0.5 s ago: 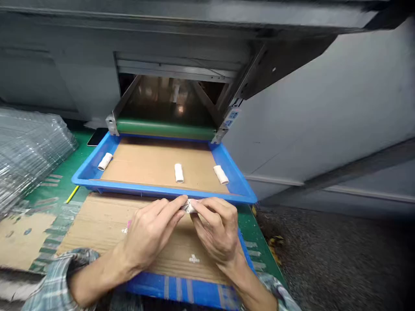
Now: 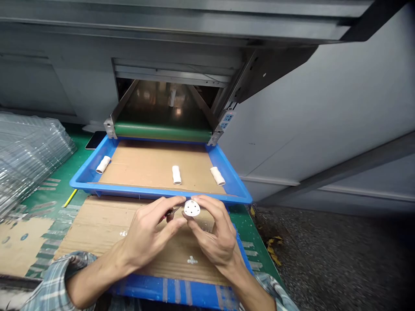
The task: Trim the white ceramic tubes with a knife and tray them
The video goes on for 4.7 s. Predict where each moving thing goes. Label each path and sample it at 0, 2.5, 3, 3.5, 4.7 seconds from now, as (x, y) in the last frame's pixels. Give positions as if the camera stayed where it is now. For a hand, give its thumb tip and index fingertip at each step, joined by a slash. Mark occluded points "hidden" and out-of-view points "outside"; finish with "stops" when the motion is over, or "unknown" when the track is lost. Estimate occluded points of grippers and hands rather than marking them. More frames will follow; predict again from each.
white ceramic tube: (172, 97) (172, 97) (172, 97) (165, 99) (199, 201)
pink-handled craft knife: (169, 213) (175, 213) (171, 228) (159, 218) (161, 203)
left hand: (180, 218)/(184, 200) (171, 214)/(181, 207) (179, 229)/(185, 227) (173, 216)/(179, 212) (184, 204)/(183, 190)

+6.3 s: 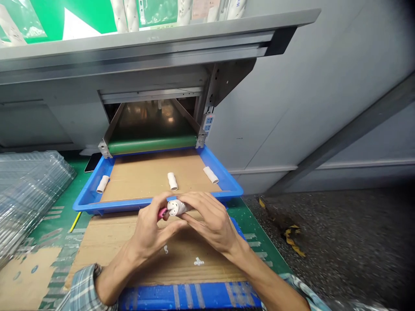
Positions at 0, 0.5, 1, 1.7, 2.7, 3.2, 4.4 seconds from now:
pink-handled craft knife: (163, 213) (162, 208) (149, 213) (148, 215) (151, 219) (147, 216) (151, 219)
left hand: (181, 216)/(174, 196) (176, 210)/(167, 210) (183, 216)/(165, 214) (177, 212)/(162, 217) (181, 215)/(167, 221) (178, 214)/(164, 216) (181, 215)/(168, 221)
right hand: (180, 212)/(176, 200) (184, 211)/(174, 197) (183, 215)/(172, 203) (182, 214)/(170, 199) (183, 212)/(180, 200) (184, 213)/(177, 201) (186, 209)/(184, 204)

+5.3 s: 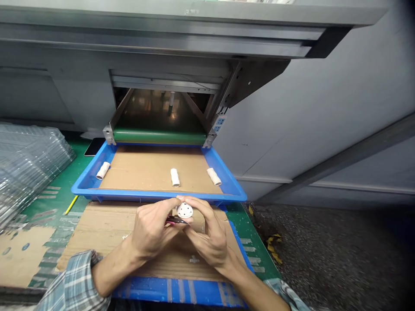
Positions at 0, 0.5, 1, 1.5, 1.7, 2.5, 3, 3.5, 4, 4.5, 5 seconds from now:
white ceramic tube: (185, 211) (194, 205) (195, 205) (191, 202) (190, 202) (189, 201) (190, 201) (185, 209) (183, 209) (185, 209) (191, 203)
pink-handled craft knife: (172, 222) (176, 205) hidden hidden hidden hidden hidden (159, 205) (158, 203) (158, 206) (179, 232)
left hand: (191, 219)/(183, 204) (176, 205)/(183, 189) (179, 208)/(187, 195) (177, 205)/(185, 193) (176, 205)/(185, 192) (175, 203)/(185, 191) (173, 200)/(181, 190) (178, 204)/(177, 203) (177, 202)/(176, 204) (177, 204)/(182, 204) (186, 220)/(196, 219)
right hand: (185, 216)/(185, 201) (189, 209)/(196, 196) (193, 210)/(191, 194) (193, 207)/(190, 193) (193, 207)/(189, 193) (194, 207)/(188, 192) (193, 208)/(188, 192) (190, 211)/(186, 193) (188, 212)/(184, 192) (185, 216)/(187, 192) (198, 194)/(178, 186)

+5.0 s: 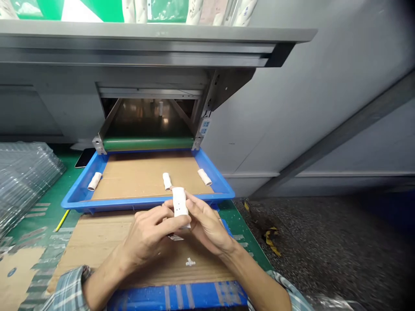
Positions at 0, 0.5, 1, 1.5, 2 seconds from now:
pink-handled craft knife: (171, 236) (157, 207) (147, 214) (146, 216) (154, 214)
left hand: (177, 223)/(186, 221) (160, 205)/(160, 208) (181, 220)/(159, 219) (180, 219)/(158, 220) (175, 214)/(159, 223)
right hand: (186, 197)/(168, 191) (179, 209)/(179, 193) (175, 216)/(172, 204) (175, 215)/(172, 204) (175, 210)/(178, 198)

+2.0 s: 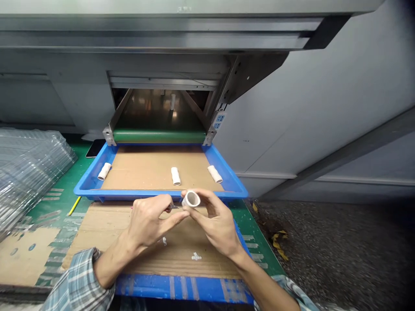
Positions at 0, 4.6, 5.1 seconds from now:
pink-handled craft knife: (162, 207) hidden outside
left hand: (185, 208)/(167, 216) outside (140, 299)/(137, 292)

